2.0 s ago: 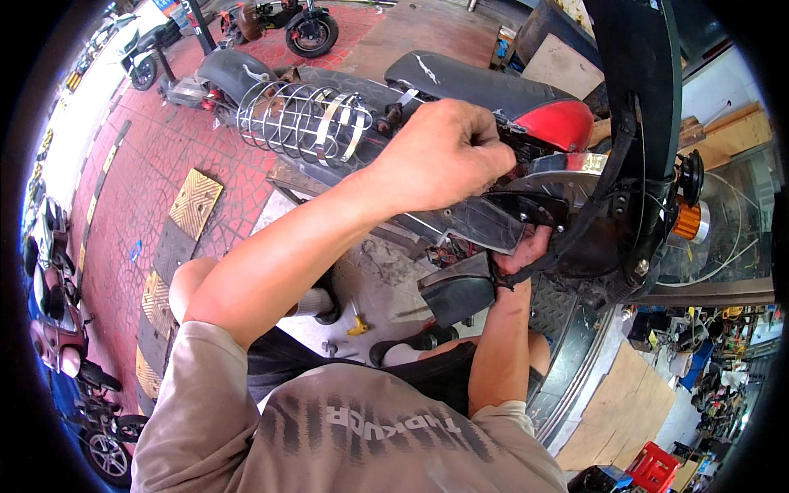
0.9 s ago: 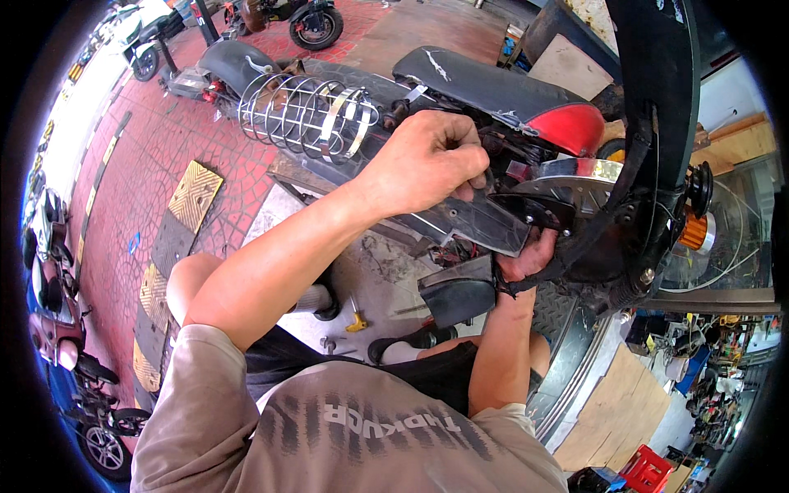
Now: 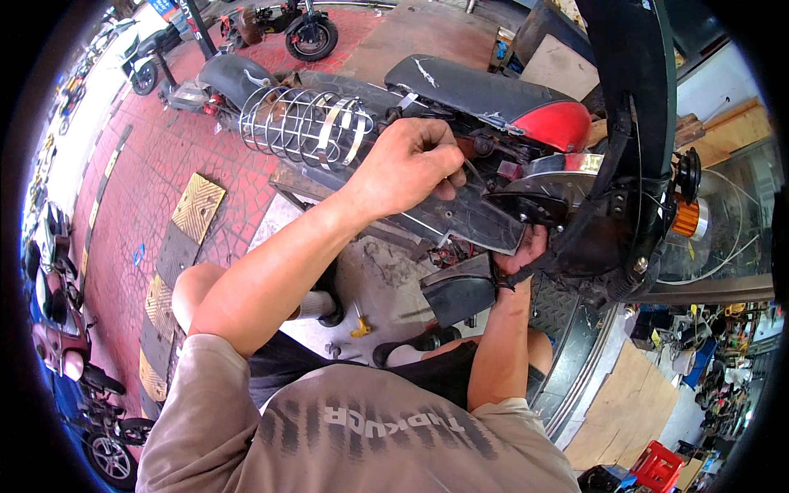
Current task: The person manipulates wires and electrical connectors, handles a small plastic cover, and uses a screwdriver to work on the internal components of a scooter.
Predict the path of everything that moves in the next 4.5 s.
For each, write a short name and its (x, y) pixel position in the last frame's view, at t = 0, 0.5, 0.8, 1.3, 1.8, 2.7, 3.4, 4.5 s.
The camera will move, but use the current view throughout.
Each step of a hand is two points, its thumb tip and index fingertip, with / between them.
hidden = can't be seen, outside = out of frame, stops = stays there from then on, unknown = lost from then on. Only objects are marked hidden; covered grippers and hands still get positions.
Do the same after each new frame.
long metal hex key: (473, 171) (473, 170) (473, 171) (471, 169) (467, 169) (408, 176) (456, 179) hidden
left hand: (456, 152)/(452, 169) (451, 154)/(450, 167) (451, 155)/(449, 168) (452, 149)/(450, 164) (440, 152)/(442, 163) (375, 180)/(378, 192) (424, 183)/(414, 175) (465, 202)/(478, 189)
right hand: (543, 218)/(525, 195) (549, 218)/(523, 196) (553, 216)/(525, 194) (533, 226)/(521, 205) (526, 258)/(524, 248) (521, 264)/(517, 248) (531, 254)/(526, 239) (520, 250)/(519, 235)

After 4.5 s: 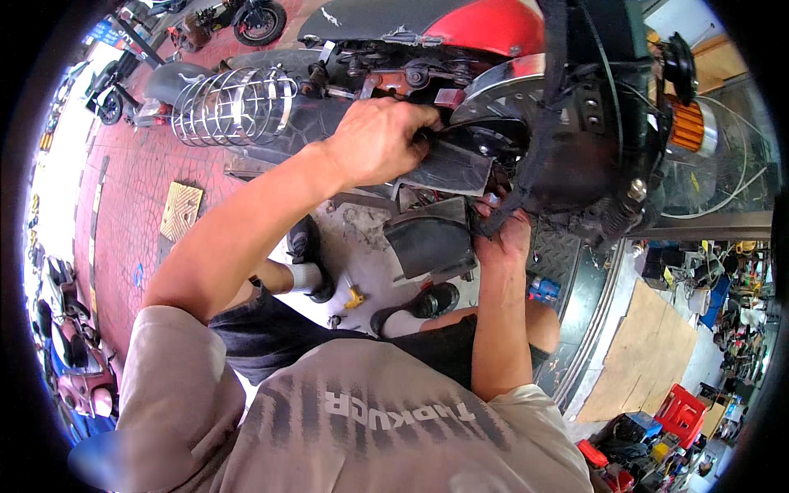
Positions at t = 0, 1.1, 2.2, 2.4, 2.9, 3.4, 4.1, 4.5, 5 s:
long metal hex key: hidden (372, 124) (417, 70) (423, 75) (500, 81) (489, 78) (467, 71) (476, 73) (487, 77)
left hand: (417, 145)/(431, 129) (339, 166)/(350, 155) (394, 65)/(406, 72) (407, 67)/(417, 74) (485, 82)/(485, 90) (473, 69)/(464, 74) (462, 62)/(462, 76) (464, 68)/(461, 79) (471, 75)/(466, 81)
right hand: (498, 191)/(496, 174) (508, 182)/(500, 167) (509, 183)/(501, 166) (509, 182)/(501, 168) (504, 176)/(496, 162) (504, 178)/(493, 162) (500, 181)/(488, 163) stops

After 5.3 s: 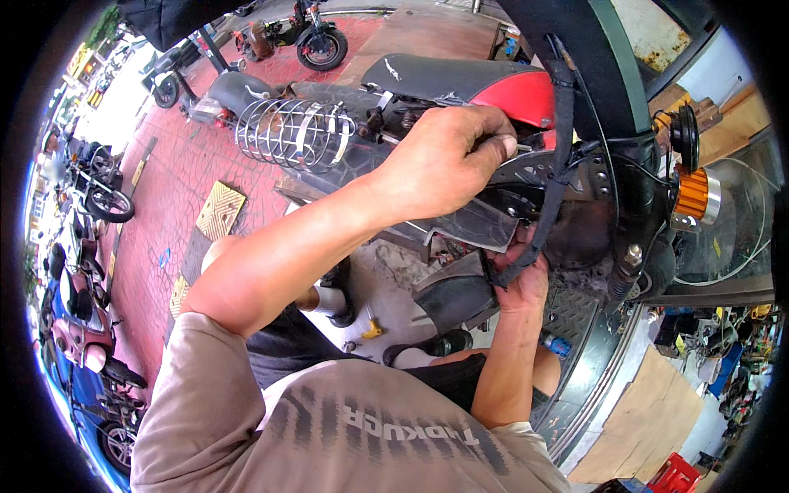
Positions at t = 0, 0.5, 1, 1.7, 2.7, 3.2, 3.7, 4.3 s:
long metal hex key: (521, 148) (524, 148) hidden hidden hidden hidden hidden (491, 142)
left hand: (510, 143)/(501, 147) (509, 145)/(503, 146) (506, 154)/(507, 154) (485, 172)/(490, 146) (489, 182)/(478, 163) (500, 183)/(489, 162) (488, 176)/(484, 149) (469, 118)/(488, 132)
right hand: (534, 229)/(514, 218) (537, 220)/(515, 197) (536, 221)/(516, 208) (549, 224)/(534, 212) (550, 225)/(537, 218) (509, 235)/(516, 210) (532, 216)/(512, 198) (522, 209)/(500, 191)

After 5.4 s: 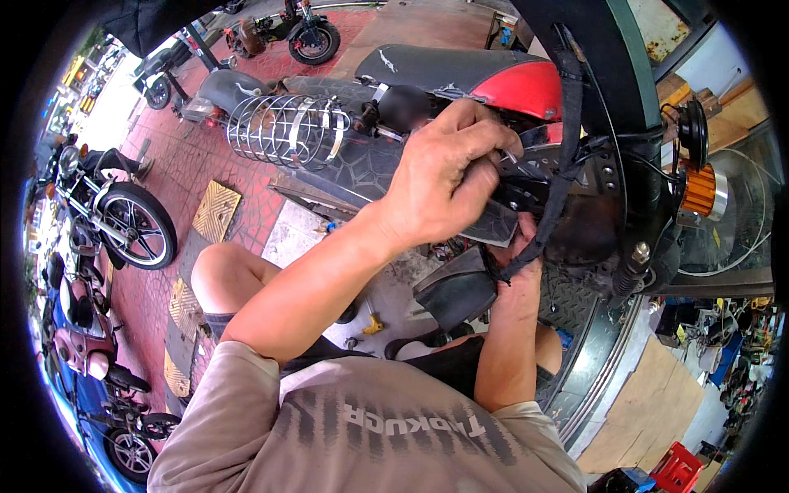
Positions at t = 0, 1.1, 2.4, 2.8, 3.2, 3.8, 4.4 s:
long metal hex key: (510, 157) (485, 129) (405, 155) (404, 149) (408, 145) (244, 117) (294, 98)
small metal socket: hidden hidden hidden hidden hidden (534, 242) (643, 397)
left hand: (485, 156)/(510, 147) (492, 138)/(487, 127) (406, 154)/(413, 148) (379, 145)/(407, 144) (389, 117)/(408, 148) (272, 100)/(317, 90) (243, 16)/(296, 9)
right hand: (522, 205)/(502, 183) (523, 214)/(503, 181) (529, 203)/(510, 186) (524, 205)/(507, 186) (523, 202)/(505, 187) (570, 253)/(544, 239) (643, 435)/(644, 405)

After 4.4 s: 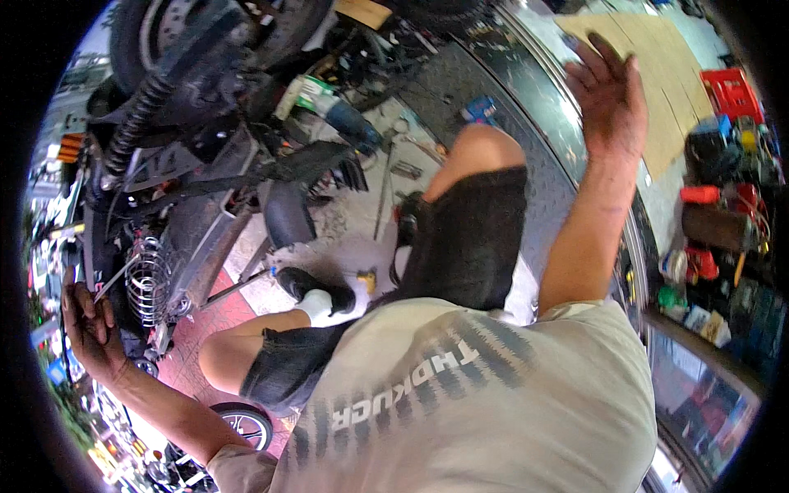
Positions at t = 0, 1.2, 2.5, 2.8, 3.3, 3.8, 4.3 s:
long metal hex key: (115, 279) (158, 259) hidden (140, 190) (164, 380) (400, 384) (400, 380)
small metal socket: (570, 41) (534, 303) hidden hidden hidden hidden hidden
left hand: (66, 296)/(72, 263) (91, 256)/(105, 225) (81, 243)/(79, 244) (95, 187)/(99, 192) (171, 385)/(173, 371) (399, 371)/(414, 371) (336, 398)/(331, 401)
right hand: (627, 66)/(584, 45) (541, 293)/(537, 293) (454, 155)/(443, 149) (472, 116)/(471, 109) unknown

